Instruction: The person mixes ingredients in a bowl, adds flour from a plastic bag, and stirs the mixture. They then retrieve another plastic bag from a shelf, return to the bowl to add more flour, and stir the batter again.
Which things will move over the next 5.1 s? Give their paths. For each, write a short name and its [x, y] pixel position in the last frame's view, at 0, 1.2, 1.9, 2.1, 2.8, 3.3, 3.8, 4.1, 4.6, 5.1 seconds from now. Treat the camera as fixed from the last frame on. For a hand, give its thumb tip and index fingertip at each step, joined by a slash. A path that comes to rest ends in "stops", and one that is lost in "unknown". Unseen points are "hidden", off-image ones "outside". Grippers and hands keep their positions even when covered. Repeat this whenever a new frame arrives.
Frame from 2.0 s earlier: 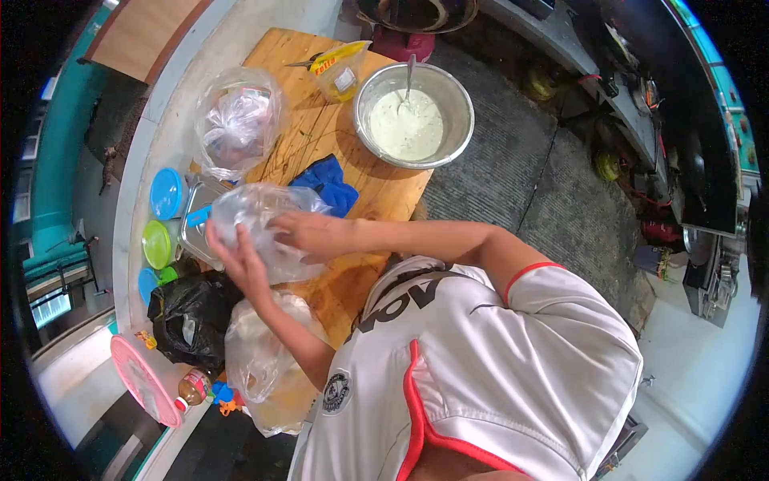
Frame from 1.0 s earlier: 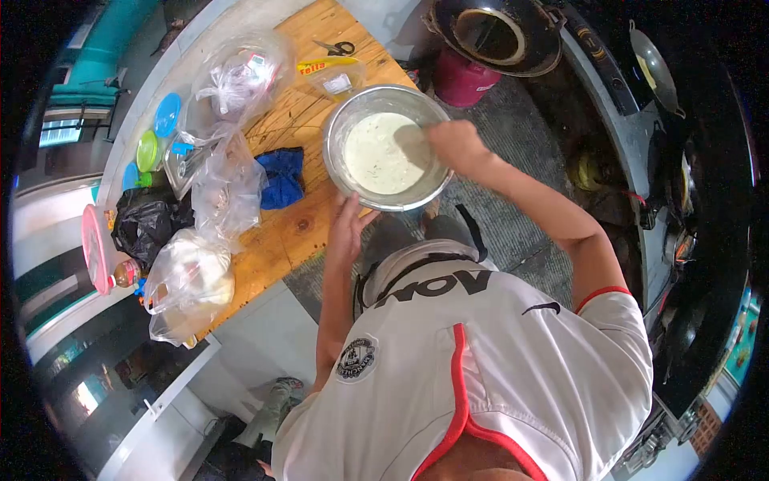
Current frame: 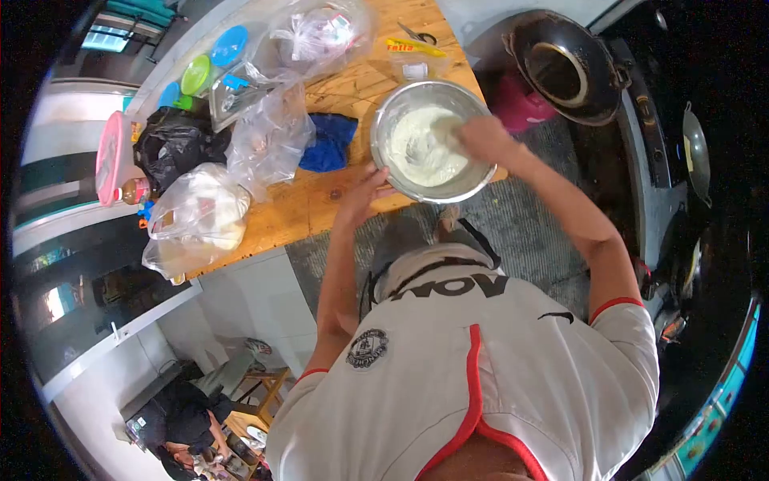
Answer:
steel mixing bowl of batter: [434, 141] [424, 132] [436, 141] [432, 140] [427, 140] [438, 139] [440, 139] [438, 140] [438, 139] [463, 136]
metal spoon: [445, 139] [441, 95] [450, 161] [454, 111] [438, 129] [438, 144] [454, 143] [451, 144] [456, 155] [476, 114]
left hand: [387, 167]/[393, 157] [384, 107]/[392, 108] [383, 114]/[395, 107] [378, 116]/[390, 111] [371, 111]/[380, 107] [383, 158]/[394, 149] [389, 166]/[394, 147] [388, 169]/[392, 148] [389, 167]/[394, 149] [402, 152]/[406, 134]
right hand: [459, 140]/[459, 136] [464, 110]/[458, 100] [462, 158]/[460, 151] [468, 135]/[469, 128] [460, 135]/[462, 132] [462, 147]/[462, 143] [474, 149]/[477, 146] [470, 153]/[471, 150] [473, 160]/[474, 160] [481, 133]/[475, 119]

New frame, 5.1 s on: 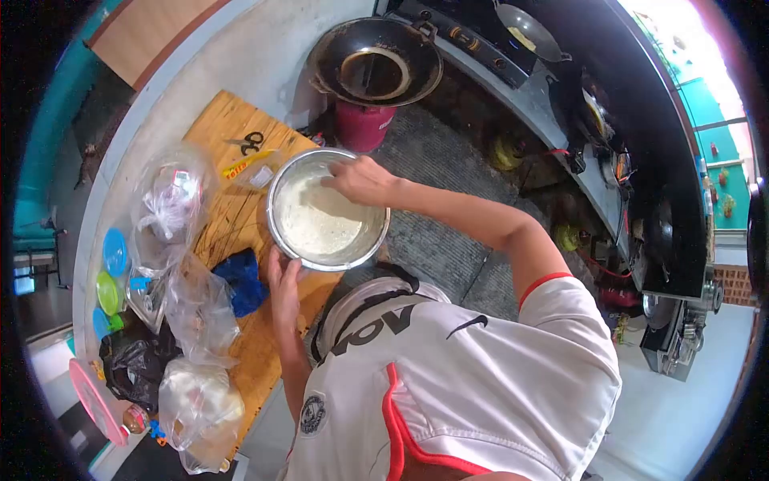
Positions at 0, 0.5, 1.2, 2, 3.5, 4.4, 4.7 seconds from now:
steel mixing bowl of batter: [328, 209] [320, 215] [313, 227] [301, 233] [289, 234] [295, 234] [295, 234]
metal spoon: [327, 180] [352, 219] [322, 228] [296, 208] [313, 193] [336, 238] [324, 203]
left hand: [297, 256]/[289, 238] [293, 258]/[290, 242] [303, 281]/[293, 265] [289, 283]/[283, 271] [260, 269]/[255, 254] [274, 272]/[262, 255] [272, 273]/[256, 252]
right hand: [342, 190]/[330, 183] [359, 214]/[359, 211] [333, 215]/[329, 214] [322, 213]/[318, 209] [333, 195]/[325, 191] [350, 227]/[342, 222] [343, 204]/[343, 201]

